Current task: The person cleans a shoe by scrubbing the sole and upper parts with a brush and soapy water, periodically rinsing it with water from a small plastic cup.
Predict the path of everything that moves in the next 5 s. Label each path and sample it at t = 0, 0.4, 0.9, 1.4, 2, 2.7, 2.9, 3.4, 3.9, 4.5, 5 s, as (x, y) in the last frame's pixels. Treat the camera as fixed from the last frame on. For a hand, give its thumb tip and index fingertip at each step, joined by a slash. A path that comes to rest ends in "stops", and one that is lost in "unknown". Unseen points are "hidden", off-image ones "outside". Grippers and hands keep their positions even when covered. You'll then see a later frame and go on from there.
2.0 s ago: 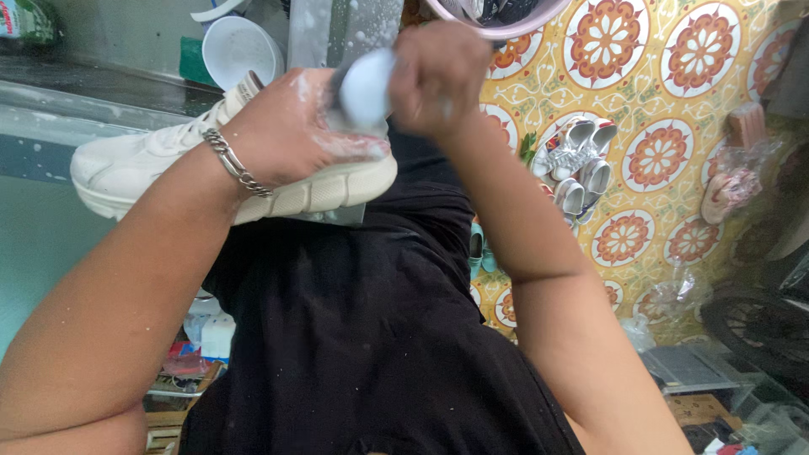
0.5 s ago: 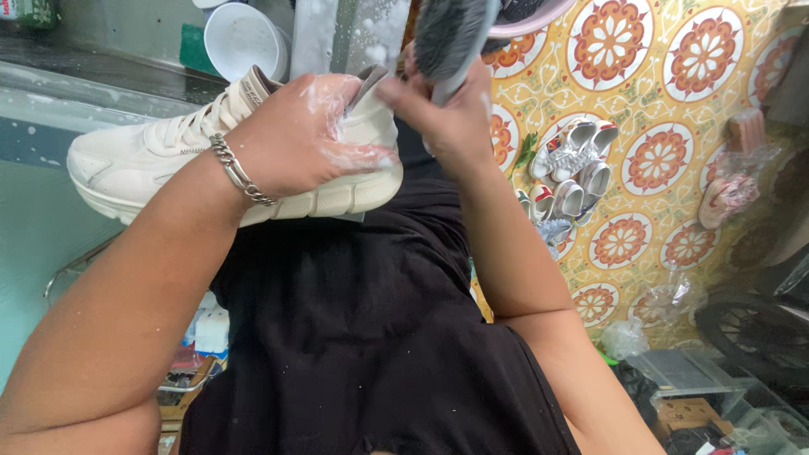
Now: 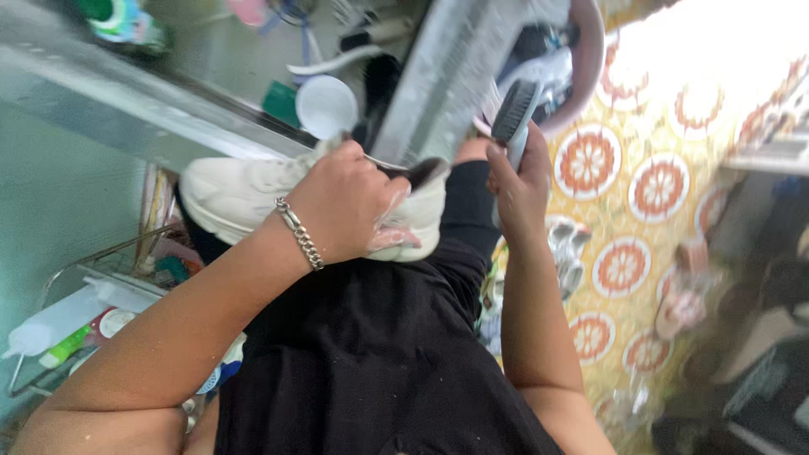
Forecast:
white sneaker: (303, 202) (244, 183) (148, 187) (104, 225) (105, 254) (209, 251) (206, 254) (204, 257) (200, 259) (205, 258) (210, 258)
grey brush with dark bristles: (513, 126) (397, 76) hidden hidden (373, 60) stops
clear plastic measuring cup: hidden outside outside outside (12, 82) (329, 188) (328, 186) (324, 182) (309, 182) (307, 192) (307, 192)
left hand: (411, 246)/(381, 203) (289, 148)/(261, 129) (156, 164)/(144, 149) (122, 237)/(92, 226) (178, 232)/(144, 196) (347, 244)/(331, 168) (345, 250)/(329, 170) (342, 251)/(325, 177) (339, 251)/(321, 178) (344, 254)/(326, 179) (345, 256)/(334, 180)
right hand: (492, 146)/(512, 116) (389, 114)/(382, 64) (154, 75)/(110, 8) (65, 121)/(38, 36) (237, 104)/outside (424, 219)/(385, 125) (423, 215)/(389, 123) (435, 213)/(379, 115) (417, 218)/(365, 117) (406, 233)/(360, 133) (406, 237)/(357, 132)

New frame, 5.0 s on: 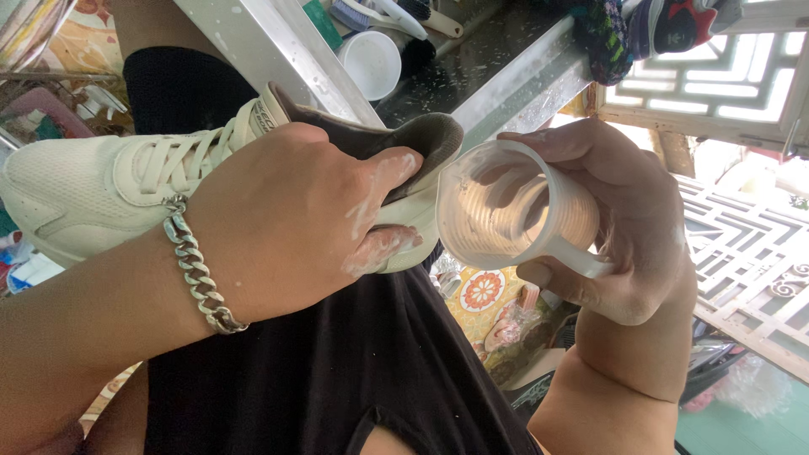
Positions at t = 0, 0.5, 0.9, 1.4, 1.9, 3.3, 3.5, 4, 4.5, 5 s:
white sneaker: (225, 179) (226, 182) (225, 183) (229, 187) (254, 175) outside (145, 6) (172, 28) outside outside
clear plastic measuring cup: (514, 206) (516, 210) (514, 212) (533, 188) (542, 204) outside outside outside stops
left hand: (407, 246)/(407, 157) (409, 248)/(409, 158) (410, 250)/(409, 158) (402, 263)/(397, 170) (404, 268)/(406, 182) (189, 127)/(185, 133) (171, 154)/(171, 154) (192, 180)/(203, 162) (290, 136)/(304, 115) outside
right hand: (525, 267)/(519, 147) (529, 268)/(522, 147) (532, 273)/(525, 154) (554, 250)/(548, 139) (564, 261)/(563, 146) outside outside outside (449, 102)/(391, 9) (332, 116)/outside

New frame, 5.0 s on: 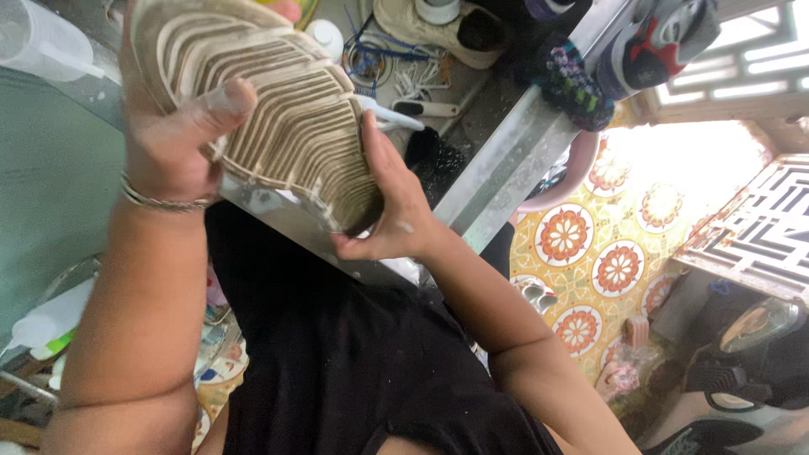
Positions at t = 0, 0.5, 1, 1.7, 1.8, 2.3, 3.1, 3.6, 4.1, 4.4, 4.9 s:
white sneaker: (265, 107) (200, 149) (216, 152) (365, 193) (356, 194) (364, 167) (398, 158) (395, 170) (388, 175) (383, 172) (389, 159)
white scrub brush with purple bristles: (362, 119) (358, 113) (356, 108) (388, 110) (395, 111) (449, 115) (388, 155) (426, 123) (423, 115) (408, 117) (405, 114)
left hand: (247, 92)/(222, 6) (210, 161)/(160, 83) (242, 165)/(181, 92) (370, 208)/(381, 149) (365, 206)/(374, 143) (369, 171)/(387, 111) (378, 98)/(418, 104) (393, 113)/(415, 107) (358, 126)/(390, 123) (373, 113)/(380, 106) (364, 97)/(391, 105)
right hand: (339, 230)/(376, 117) (388, 125)/(383, 117) (375, 109)/(372, 101) (309, 179)/(298, 166) (308, 187)/(291, 172) (452, 179)/(469, 113) (406, 203)/(422, 155) (438, 177)/(441, 186) (428, 151)/(439, 175) (421, 157)/(417, 174) (418, 159)/(426, 180)

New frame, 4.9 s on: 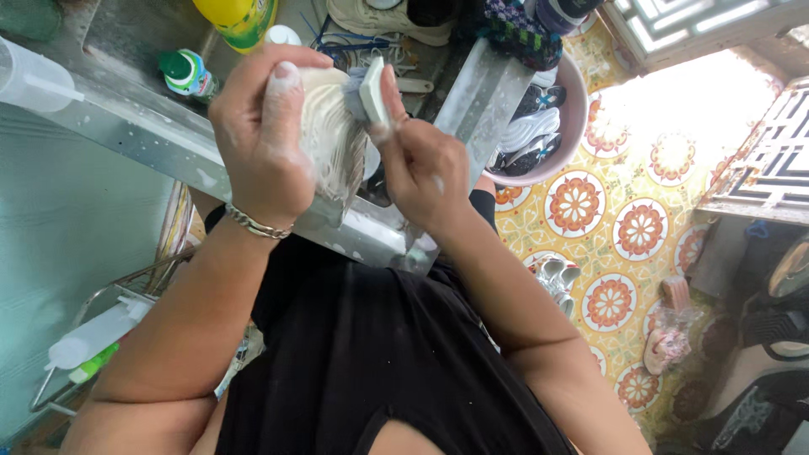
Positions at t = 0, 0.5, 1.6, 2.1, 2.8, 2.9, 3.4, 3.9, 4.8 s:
white sneaker: (326, 129) (328, 130) (329, 118) (332, 104) (332, 134) (333, 139) (319, 122) (327, 130) (326, 110)
white scrub brush with purple bristles: (369, 95) (357, 101) (344, 145) (342, 138) (385, 138) (388, 129) (366, 114) (382, 140) (360, 141)
left hand: (280, 69)/(318, 76) (285, 62)/(324, 74) (296, 53)/(328, 58) (322, 72)/(330, 54) (326, 97)/(326, 72) (330, 107)/(328, 81) (320, 94)/(321, 70) (326, 97)/(320, 74) (318, 73)/(303, 42)
right hand: (381, 134)/(394, 153) (363, 133)/(363, 107) (371, 164)/(351, 116) (359, 183)/(365, 147) (383, 157)/(390, 117) (390, 152)/(387, 124) (372, 156)/(387, 112) (388, 164)/(391, 131) (381, 165)/(371, 129)

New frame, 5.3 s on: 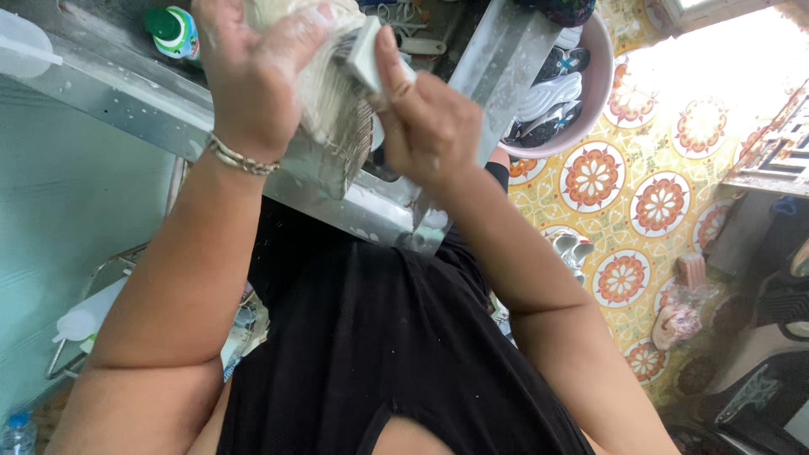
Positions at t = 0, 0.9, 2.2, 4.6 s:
white sneaker: (322, 88) hidden (323, 57) (318, 75)
white scrub brush with purple bristles: (367, 57) (377, 71) (335, 100) (352, 132)
right hand: (377, 97)/(385, 40) (385, 122)/(387, 73) (353, 150)/(359, 99) (368, 169)/(372, 137)

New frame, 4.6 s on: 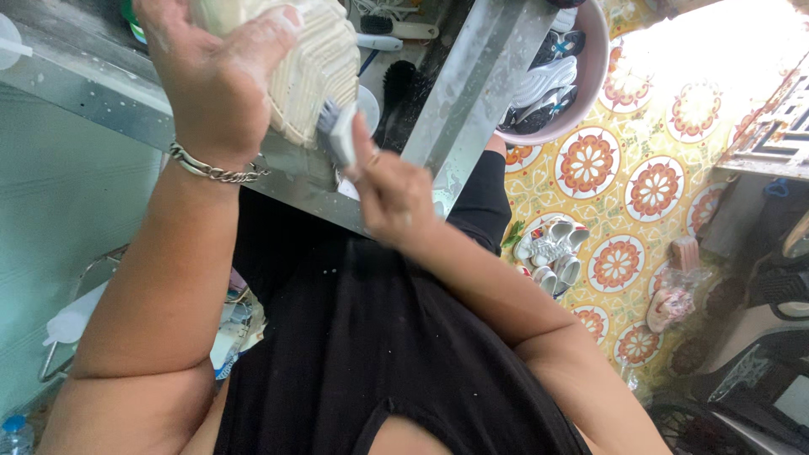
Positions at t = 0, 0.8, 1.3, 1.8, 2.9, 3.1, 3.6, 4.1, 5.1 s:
white sneaker: (303, 76) (312, 75) (312, 81) (308, 77) (309, 73) (259, 109) (241, 143) (224, 142) (337, 165)
white scrub brush with purple bristles: (340, 133) (332, 139) (353, 83) (346, 140) (357, 172) (331, 121) (374, 102) (376, 113) (381, 142)
left hand: (280, 24)/outside (290, 6)/(291, 8) (293, 5)/outside (289, 1)/outside (347, 202)/(240, 119) (332, 202)/(244, 162) (288, 217)/(237, 192) (287, 219)/(207, 207) (358, 213)/(314, 159)
right hand: (358, 170)/(361, 137) (346, 168)/(340, 126) (364, 117)/(368, 71) (358, 156)/(349, 116) (320, 123)/(311, 115) (300, 145)/(299, 132) (379, 116)/(386, 112) (363, 137)/(366, 129) (400, 166)/(387, 137)

